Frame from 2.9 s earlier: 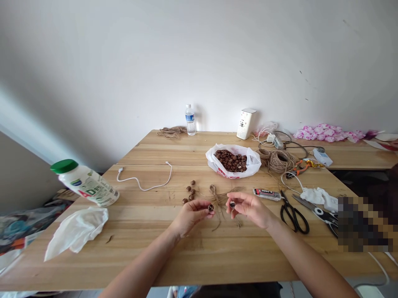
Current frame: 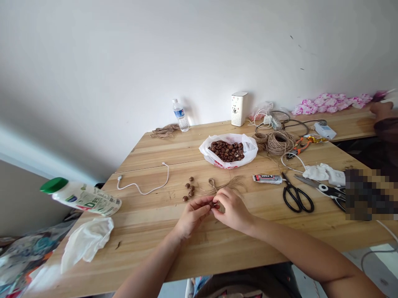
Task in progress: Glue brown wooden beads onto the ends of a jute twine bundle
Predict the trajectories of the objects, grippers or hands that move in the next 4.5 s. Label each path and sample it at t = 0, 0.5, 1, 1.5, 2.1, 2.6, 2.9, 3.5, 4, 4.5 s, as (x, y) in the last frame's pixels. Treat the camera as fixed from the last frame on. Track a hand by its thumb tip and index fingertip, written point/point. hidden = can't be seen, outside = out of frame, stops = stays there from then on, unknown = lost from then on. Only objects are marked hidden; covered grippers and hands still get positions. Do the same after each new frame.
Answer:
brown wooden bead: (211, 205) (209, 207) (210, 208) (209, 207) hidden hidden hidden hidden (200, 203) (201, 205)
left hand: (210, 206)/(213, 198) (211, 208)/(210, 198) (212, 208)/(204, 202) (211, 207)/(198, 205) (210, 207)/(199, 207) (201, 210)/(199, 208) (201, 207)/(199, 207) (202, 202)/(193, 203) (201, 200)/(191, 199) (202, 202)/(192, 202)
right hand: (217, 207)/(215, 205) (215, 209)/(212, 207) (214, 209)/(213, 207) (212, 212)/(209, 201) (229, 197)/(218, 191) (223, 204)/(221, 208) stops

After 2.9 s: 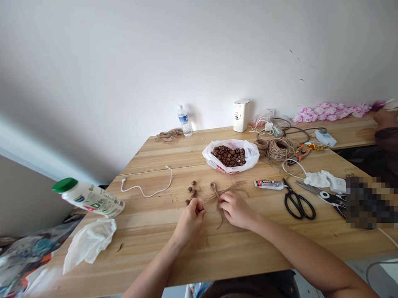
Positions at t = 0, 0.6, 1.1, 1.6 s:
left hand: (203, 212)/(201, 211) (204, 206)/(195, 207) (203, 204)/(193, 203) (204, 206)/(194, 206)

